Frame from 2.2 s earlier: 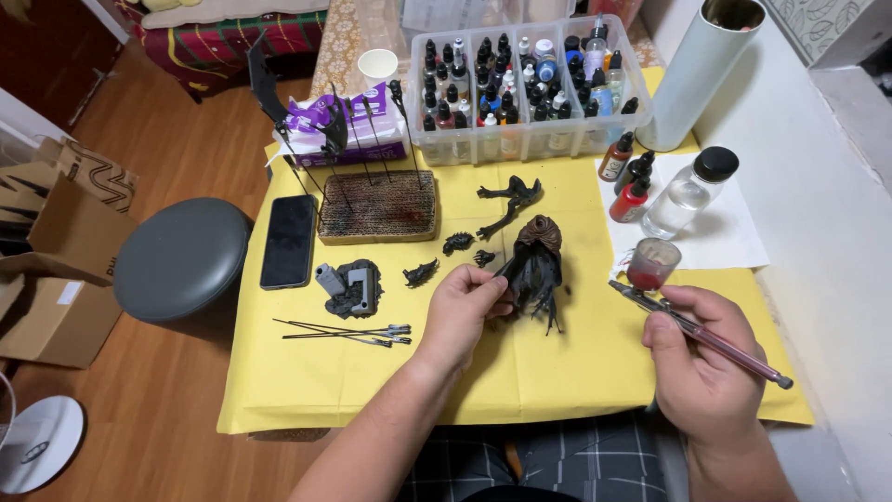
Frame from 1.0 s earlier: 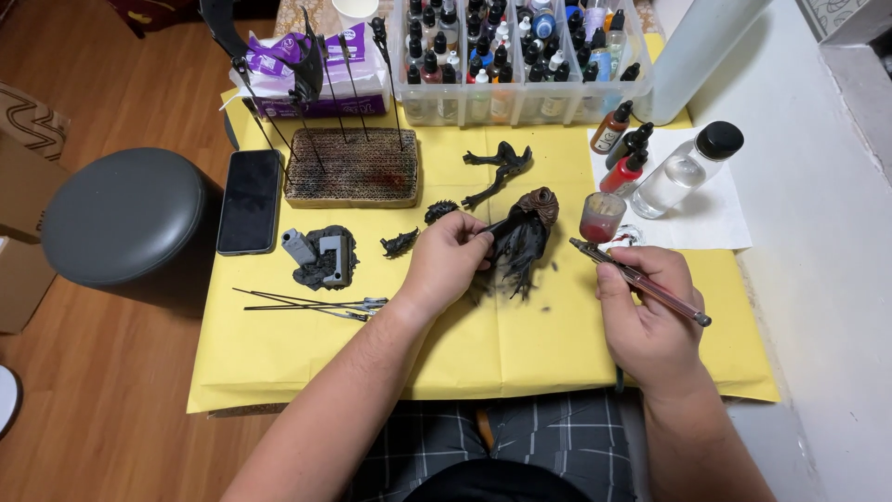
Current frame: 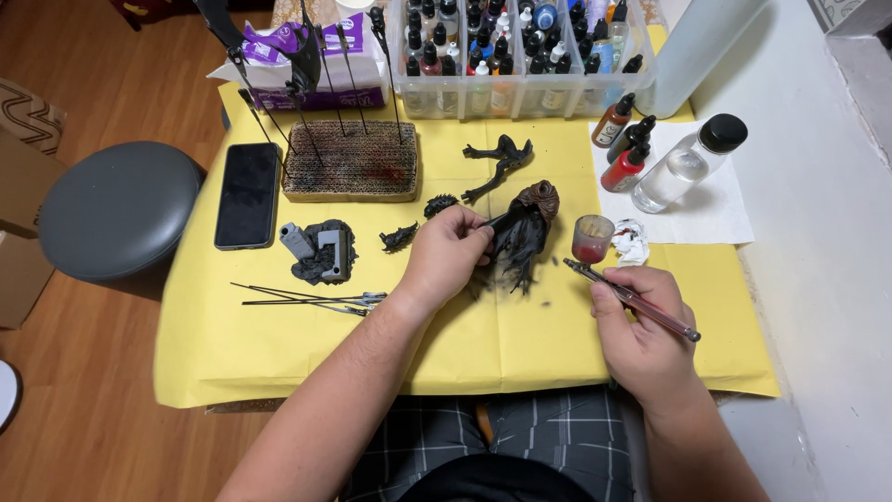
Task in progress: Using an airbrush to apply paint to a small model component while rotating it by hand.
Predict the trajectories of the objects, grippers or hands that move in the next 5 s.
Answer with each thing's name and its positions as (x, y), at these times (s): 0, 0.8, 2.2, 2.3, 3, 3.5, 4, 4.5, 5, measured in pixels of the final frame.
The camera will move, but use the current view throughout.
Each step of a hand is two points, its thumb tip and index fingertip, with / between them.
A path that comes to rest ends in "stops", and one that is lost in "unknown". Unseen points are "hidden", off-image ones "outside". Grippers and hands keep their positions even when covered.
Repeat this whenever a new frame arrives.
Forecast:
airbrush with red handle and paint cup: (623, 294) (638, 278) (624, 309) (624, 309) (643, 299) (655, 294) (654, 303) (656, 292) (639, 311)
left hand: (489, 231)/(490, 231) (490, 234)/(493, 234) (490, 229)/(489, 230) (490, 230)/(489, 230) (492, 233)/(492, 231) (493, 234)/(496, 232) (493, 248)/(501, 246) stops
right hand: (604, 283)/(613, 274) (616, 266)/(627, 258) (599, 299)/(611, 289) (599, 298)/(610, 288) (617, 284)/(630, 274) (630, 277)/(640, 265) (628, 283)/(634, 267) (629, 276)/(641, 267) (612, 297)/(626, 288)

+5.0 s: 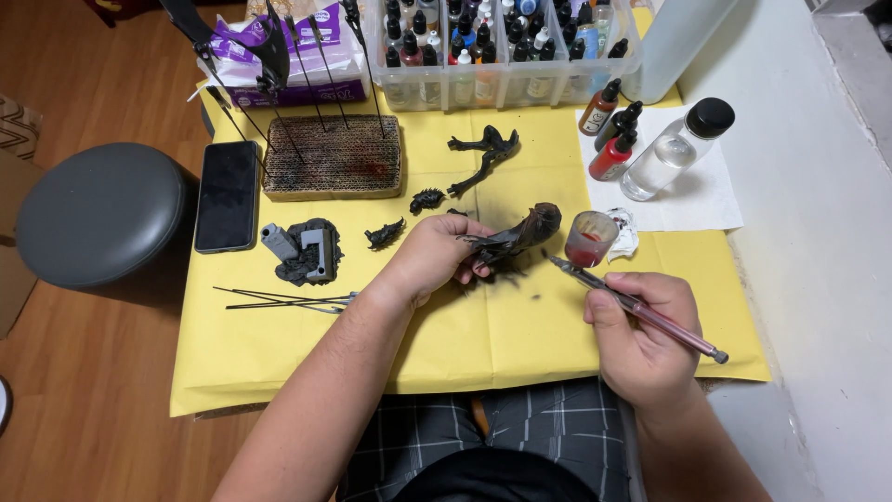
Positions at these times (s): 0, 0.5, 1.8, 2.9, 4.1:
airbrush with red handle and paint cup: (627, 303) (648, 283) (670, 287) (670, 289) (690, 309)
left hand: (482, 242)/(490, 242) (482, 243)/(491, 242) (487, 238)/(499, 238) (484, 237)/(497, 232) (478, 229)/(473, 235)
right hand: (600, 289)/(614, 279) (626, 267)/(640, 260) (646, 276)/(661, 254) (646, 277)/(662, 262) (660, 300)/(670, 275)

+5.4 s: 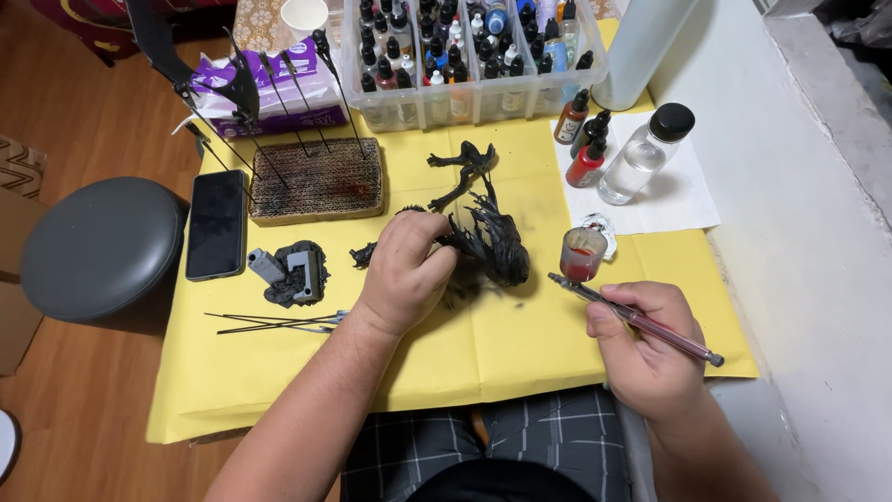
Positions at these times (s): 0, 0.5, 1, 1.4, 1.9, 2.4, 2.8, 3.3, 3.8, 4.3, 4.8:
airbrush with red handle and paint cup: (624, 312) (627, 310) (622, 323) (629, 305) (610, 324) (610, 312) (604, 320) (618, 320) (636, 307) (622, 307) (622, 310)
left hand: (436, 239)/(433, 259) (436, 237)/(436, 257) (436, 239)/(439, 232) (436, 238)/(436, 250) (435, 235)/(435, 258) (436, 235)/(436, 258) (436, 236)/(436, 256) (431, 239)/(433, 244) stops
right hand: (597, 310)/(611, 293) (599, 307)/(614, 292) (593, 322)/(608, 305) (600, 299)/(620, 287) (581, 323)/(595, 307) (583, 310)/(603, 296) (577, 320)/(590, 303) (592, 320)/(608, 303) (607, 301)/(617, 275) (593, 294)/(607, 284) (596, 308)/(613, 293)

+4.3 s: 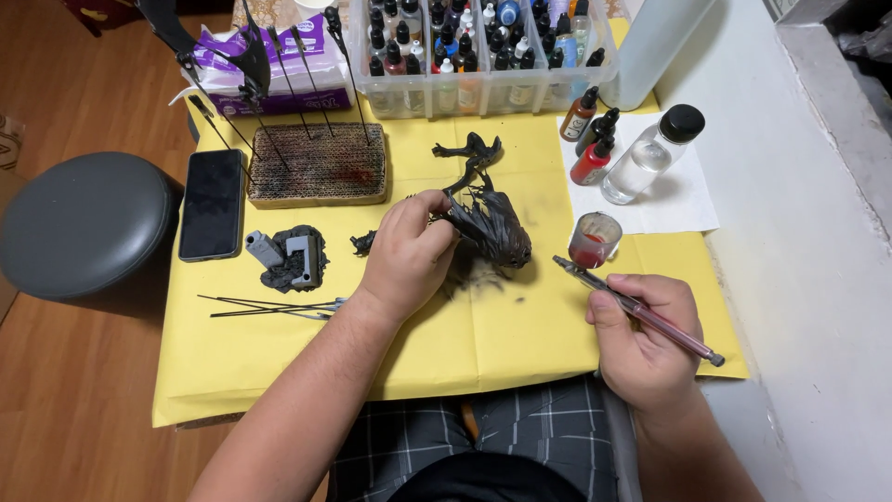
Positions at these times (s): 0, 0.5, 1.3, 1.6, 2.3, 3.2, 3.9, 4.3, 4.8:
airbrush with red handle and paint cup: (627, 304) (625, 308) (614, 307) (618, 304) (631, 293) (623, 298) (607, 302) stops
right hand: (599, 290)/(613, 281) (599, 305)/(617, 290) (587, 295)/(600, 284) (592, 292)/(606, 285) (607, 277)/(618, 267) (596, 280)/(610, 264) (581, 294)/(600, 283) (572, 302)/(588, 288) (578, 298)/(587, 278)

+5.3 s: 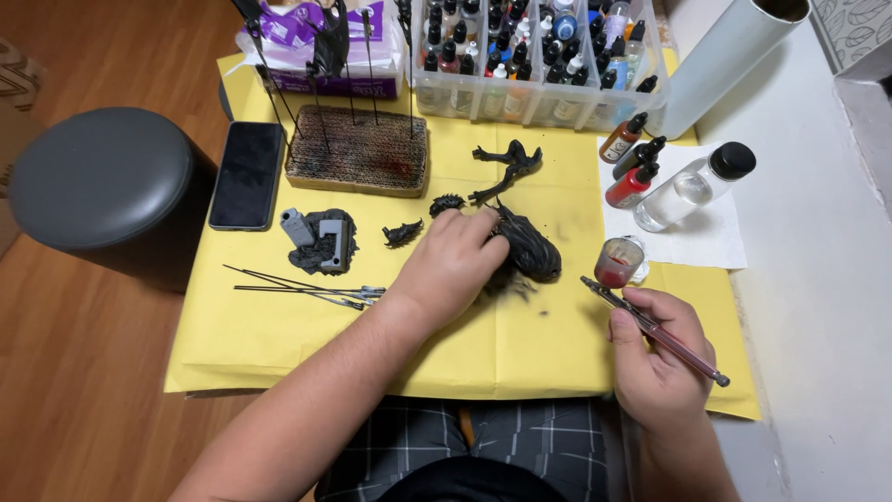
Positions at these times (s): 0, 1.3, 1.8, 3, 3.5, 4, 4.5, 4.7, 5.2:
black cloaked model figure body: (523, 245) (519, 251) (522, 267) stops
airbrush with red handle and paint cup: (645, 323) (653, 318) (632, 324) (635, 343) (619, 314) (633, 321) (649, 328) (641, 334) (628, 319)
left hand: (471, 257)/(487, 251) (483, 253)/(487, 232) (488, 284)/(488, 262) (488, 283)/(492, 266) (485, 287)/(488, 266) (485, 286)/(489, 266) (490, 276)/(491, 256) stops
right hand: (620, 311)/(633, 293) (629, 308)/(635, 289) (609, 317)/(616, 298) (613, 335)/(626, 323) (595, 301)/(609, 293) (612, 306)/(624, 299) (627, 311)/(633, 295) (620, 317)/(625, 305) (608, 305)/(620, 298)

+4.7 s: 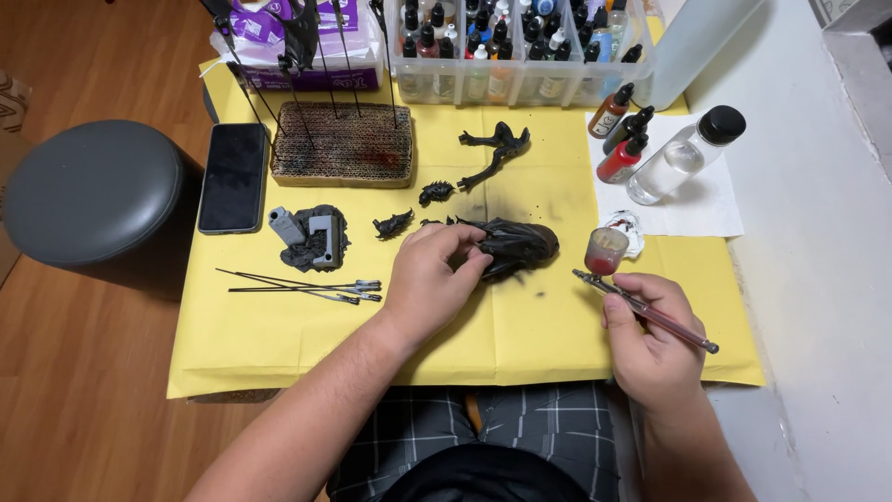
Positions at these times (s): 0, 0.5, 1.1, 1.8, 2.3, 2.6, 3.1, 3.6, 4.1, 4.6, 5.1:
airbrush with red handle and paint cup: (637, 305) (623, 292) (632, 293) (628, 312) (639, 317) (611, 324) (612, 305) (616, 302) (607, 314) (621, 318) (637, 308)
left hand: (481, 257)/(481, 236) (480, 257)/(481, 237) (481, 258)/(481, 237) (481, 258)/(482, 239) (483, 259)/(482, 239) (483, 258)/(483, 239) (483, 261)/(483, 241) (483, 261)/(483, 243) (483, 261)/(483, 242) (482, 265)/(484, 242) (486, 277)/(489, 255)
right hand: (615, 290)/(619, 278) (602, 279)/(614, 272) (608, 280)/(621, 273) (604, 296)/(616, 290) (615, 304)/(629, 298) (586, 313)/(600, 306) (588, 292)/(601, 286) (593, 289)/(608, 283) (583, 303)/(597, 297) (598, 305)/(612, 295) (613, 299)/(623, 283)

